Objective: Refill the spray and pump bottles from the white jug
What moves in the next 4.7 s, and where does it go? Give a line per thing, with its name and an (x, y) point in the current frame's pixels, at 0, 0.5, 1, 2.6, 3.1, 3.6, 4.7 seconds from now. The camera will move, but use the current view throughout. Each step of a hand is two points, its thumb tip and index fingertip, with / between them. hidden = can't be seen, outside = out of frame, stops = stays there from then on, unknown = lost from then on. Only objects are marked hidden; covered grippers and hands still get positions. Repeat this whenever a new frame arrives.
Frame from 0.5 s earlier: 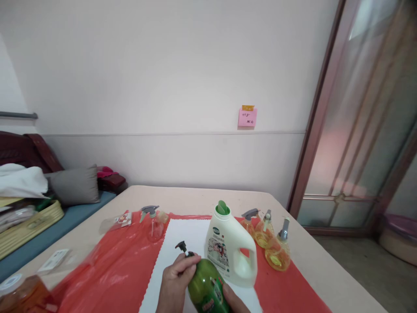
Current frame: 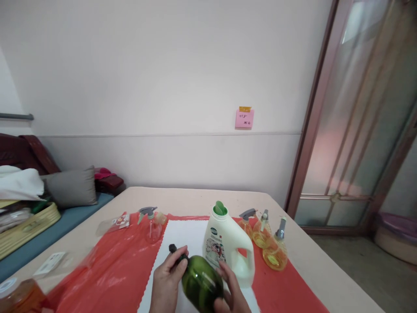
dark green pump bottle: (202, 283) (202, 289) (201, 286) (195, 293) stops
black pump head with white tube: (175, 252) (178, 252) (175, 252) (156, 252) (159, 254) (159, 256) (160, 258)
white jug with green spout: (227, 246) (227, 246) (227, 246) (226, 244) (234, 256) (264, 283) (264, 279)
left hand: (188, 258)/(186, 248) (191, 259)/(187, 249) (187, 255)/(182, 246) (164, 244)/(162, 240) (166, 247)/(164, 243) (167, 248)/(166, 244) (170, 248)/(170, 244)

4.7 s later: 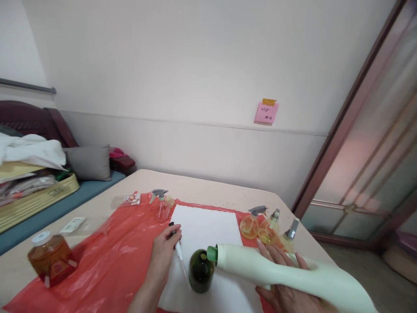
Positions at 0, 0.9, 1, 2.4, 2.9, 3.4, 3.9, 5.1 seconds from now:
right hand: (266, 274)/(257, 246) (267, 275)/(255, 244) (267, 275)/(255, 244) (253, 283)/(253, 246) (253, 284)/(253, 245) (253, 280)/(253, 245) (253, 280)/(253, 244) (253, 285)/(254, 249)

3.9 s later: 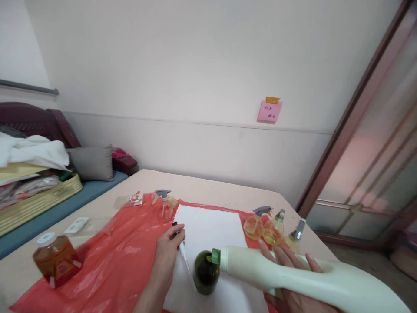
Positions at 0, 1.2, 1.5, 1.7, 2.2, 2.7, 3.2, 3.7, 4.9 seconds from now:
right hand: (260, 283)/(260, 246) (260, 288)/(261, 251) (264, 285)/(259, 251) (279, 282)/(262, 251) stops

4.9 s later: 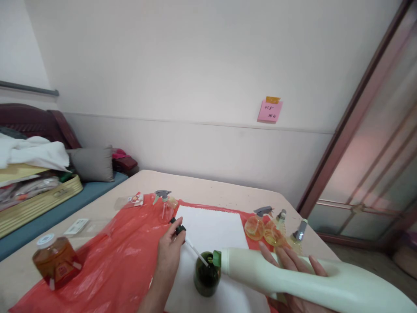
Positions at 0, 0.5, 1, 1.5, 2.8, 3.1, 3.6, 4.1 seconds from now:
dark green pump bottle: (207, 276) (207, 276) (207, 276) (207, 276) (215, 268) (218, 273) (215, 270) (215, 269)
black pump head with white tube: (180, 230) (184, 227) (186, 228) (207, 237) (195, 235) (198, 238) (192, 236) (192, 235)
white jug with green spout: (290, 277) (290, 277) (288, 279) (273, 264) (243, 241) stops
left hand: (186, 229)/(181, 219) (189, 230)/(186, 217) (191, 230)/(187, 218) (209, 253)/(215, 239) (205, 242)/(204, 231) (200, 240)/(206, 233) (196, 237)/(197, 230) (198, 238)/(196, 230)
right hand: (281, 284)/(262, 253) (279, 282)/(262, 252) (275, 293)/(275, 271) (262, 259)/(271, 256) (229, 275)/(223, 254) (234, 263)/(217, 258) (241, 263)/(210, 255) (248, 272)/(219, 253)

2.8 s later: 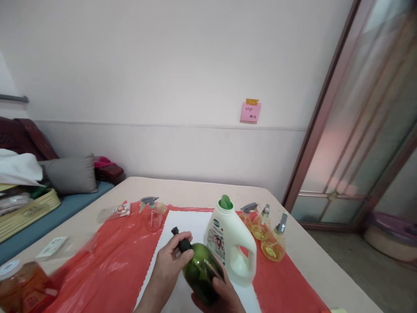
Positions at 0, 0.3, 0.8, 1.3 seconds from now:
left hand: (191, 247)/(191, 236) (185, 245)/(192, 238) stops
right hand: (215, 277)/(211, 256) (220, 265)/(205, 262) (227, 263)/(197, 259) (232, 271)/(205, 257)

